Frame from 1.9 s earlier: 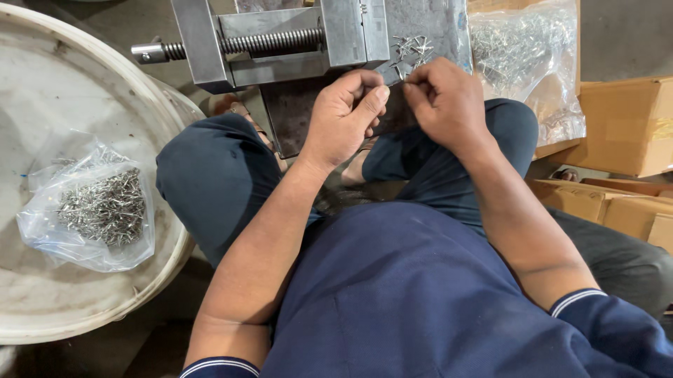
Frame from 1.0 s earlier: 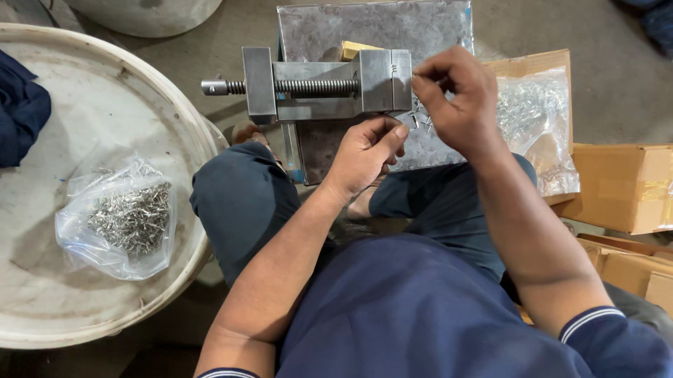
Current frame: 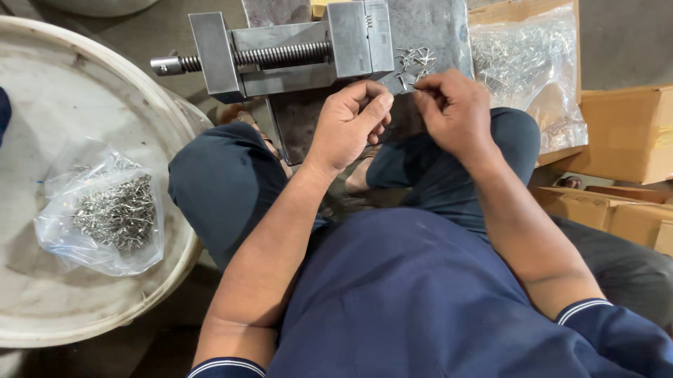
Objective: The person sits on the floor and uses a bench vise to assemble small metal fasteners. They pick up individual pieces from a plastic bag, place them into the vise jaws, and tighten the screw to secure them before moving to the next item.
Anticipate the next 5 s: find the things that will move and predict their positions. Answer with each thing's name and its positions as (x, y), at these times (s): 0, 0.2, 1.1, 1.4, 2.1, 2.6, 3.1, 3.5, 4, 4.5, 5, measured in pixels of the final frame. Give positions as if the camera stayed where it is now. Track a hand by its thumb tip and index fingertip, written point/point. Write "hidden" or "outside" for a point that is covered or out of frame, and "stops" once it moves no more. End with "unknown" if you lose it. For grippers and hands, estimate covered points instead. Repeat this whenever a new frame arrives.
small bent metal pin: (412, 86) (417, 83) (416, 81) (411, 9) hidden hidden hidden hidden hidden hidden hidden
small bent metal pin: hidden hidden hidden hidden hidden (427, 85) (422, 80) (414, 92) (411, 101) (395, 6) (389, 12)
left hand: (388, 96)/(391, 102) (392, 97)/(395, 101) (408, 87)/(413, 95) (409, 94)/(412, 97) (409, 96)/(410, 97) (401, 99)/(403, 98) (403, 103)/(403, 103) (408, 108)/(404, 97) (407, 111)/(404, 110) (411, 107)/(402, 97) (411, 108)/(403, 97)
right hand: (416, 89)/(419, 82) (421, 96)/(424, 86) (427, 84)/(433, 77) (422, 13)/(430, 7) (433, 18)/(432, 13) (423, 91)/(426, 78) (419, 83)/(420, 75) (419, 88)/(424, 82) (421, 101)/(424, 95) (410, 3)/outside (399, 11)/(400, 5)

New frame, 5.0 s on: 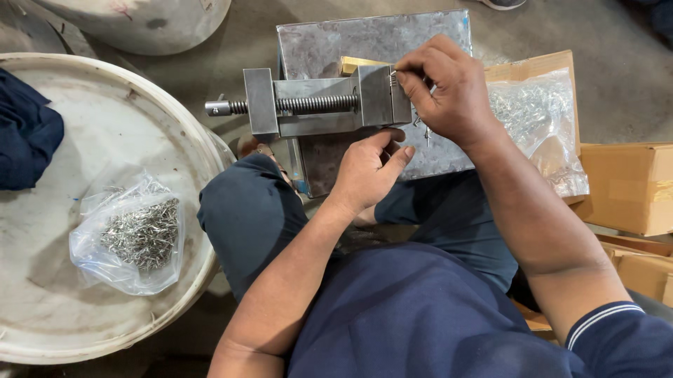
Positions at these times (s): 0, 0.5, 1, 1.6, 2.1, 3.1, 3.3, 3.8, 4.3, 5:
small bent metal pin: hidden hidden hidden hidden hidden (428, 157) (428, 157) (419, 151) (413, 152) (414, 162)
left hand: (410, 152)/(403, 141) (397, 142)/(392, 129) (403, 149)/(401, 138) (401, 149)/(398, 137) (404, 159)/(401, 147) (414, 152)/(410, 144) (416, 157)/(412, 148) (413, 162)/(410, 147) (404, 159)/(400, 143) (415, 172)/(414, 171)
right hand: (402, 71)/(403, 67) (421, 111)/(432, 69) (384, 127)/(386, 64) (399, 116)/(409, 57) (423, 168)/(439, 108) (444, 166)/(446, 159) (435, 163)/(437, 152) (422, 155)/(423, 145) (418, 154)/(415, 146) (418, 162)/(419, 158)

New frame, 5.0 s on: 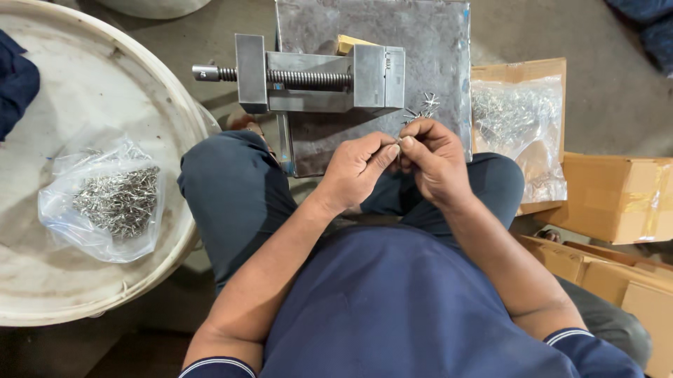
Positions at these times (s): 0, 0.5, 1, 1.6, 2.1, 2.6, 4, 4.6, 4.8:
small bent metal pin: (399, 141) (408, 105) (397, 47) hidden hidden hidden hidden hidden hidden
small bent metal pin: hidden hidden hidden hidden (404, 135) (404, 141) (400, 54) hidden hidden
left hand: (398, 150)/(398, 151) (391, 138)/(390, 141) (395, 139)/(391, 133) (386, 138)/(380, 130) (386, 142)/(380, 132) (389, 145)/(384, 129) (398, 151)/(392, 136) (397, 150)/(391, 134) (385, 150)/(381, 137)
right hand: (403, 143)/(405, 139) (416, 105)/(418, 102) (408, 49)/(408, 44) (431, 99)/(430, 89) (408, 141)/(411, 134) (408, 140)/(412, 139) (411, 54)/(414, 49) (422, 74)/(422, 64) (425, 112)/(427, 106)

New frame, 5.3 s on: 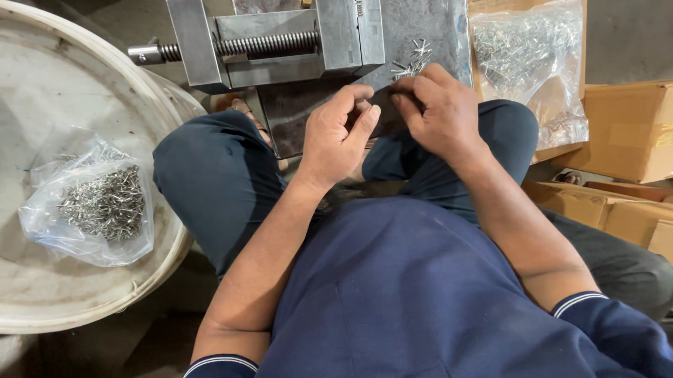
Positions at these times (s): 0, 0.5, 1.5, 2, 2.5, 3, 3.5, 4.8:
small bent metal pin: (392, 91) (388, 100) (376, 12) hidden hidden hidden hidden hidden
small bent metal pin: hidden hidden hidden hidden (399, 89) (388, 100) (381, 10) hidden
left hand: (376, 110)/(370, 95) (381, 108)/(378, 96) (389, 114)/(383, 98) (381, 113)/(375, 99) (382, 115)/(375, 96) (383, 103)/(382, 107) (373, 94)/(379, 81) (366, 102)/(363, 83)
right hand: (396, 96)/(398, 88) (401, 99)/(399, 100) (386, 17)/(388, 8) (422, 81)/(425, 74) (405, 94)/(407, 89) (395, 103)/(401, 96) (394, 9)/(400, 1) (420, 99)/(420, 85)

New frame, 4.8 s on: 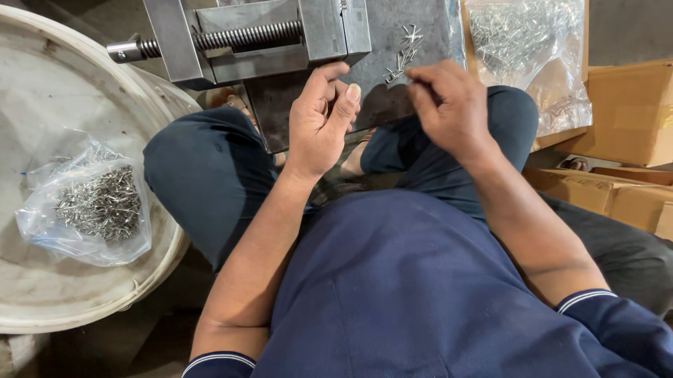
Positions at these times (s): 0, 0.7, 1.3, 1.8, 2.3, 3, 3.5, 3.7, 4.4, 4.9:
small bent metal pin: hidden (395, 89) (389, 96) (379, 94) (373, 86) (353, 11) (352, 11) (351, 16) hidden hidden
left hand: (355, 91)/(352, 72) (364, 97)/(355, 78) (372, 105)/(364, 80) (375, 104)/(372, 103) (366, 105)/(365, 96) (371, 102)/(363, 76) (374, 103)/(363, 76) (374, 104)/(363, 76) (365, 103)/(351, 74) (363, 102)/(352, 77)
right hand: (413, 87)/(412, 72) (400, 95)/(402, 87) (398, 91)/(400, 87) (387, 95)/(388, 91) (382, 84)/(384, 76) (365, 10)/(367, 1) (363, 12)/(364, 6) (361, 16)/(362, 10) (408, 29)/(406, 24) (402, 99)/(405, 92)

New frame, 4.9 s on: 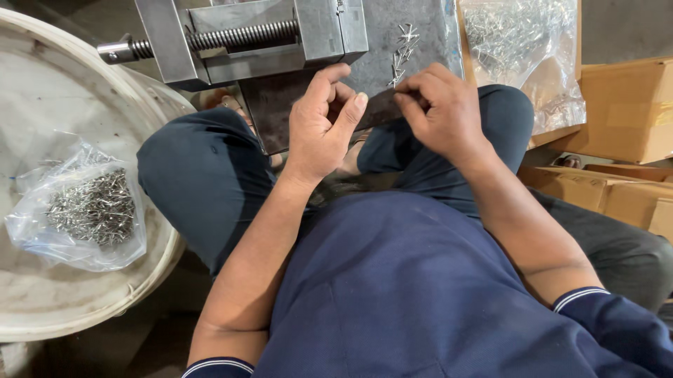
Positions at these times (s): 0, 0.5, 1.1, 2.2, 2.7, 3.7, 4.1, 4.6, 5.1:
small bent metal pin: hidden hidden (405, 75) (377, 39) (354, 2) outside outside outside hidden
left hand: (364, 98)/(352, 72) (364, 100)/(352, 74) (365, 103)/(352, 77) (361, 94)/(365, 88) (372, 95)/(365, 79) (377, 98)/(368, 79) (377, 99)/(370, 79) (376, 99)/(368, 79) (364, 101)/(357, 85)
right hand: (401, 95)/(404, 88) (409, 85)/(413, 77) (411, 77)/(415, 69) (379, 43)/(387, 36) (365, 1)/outside outside outside outside (399, 47)/(403, 40)

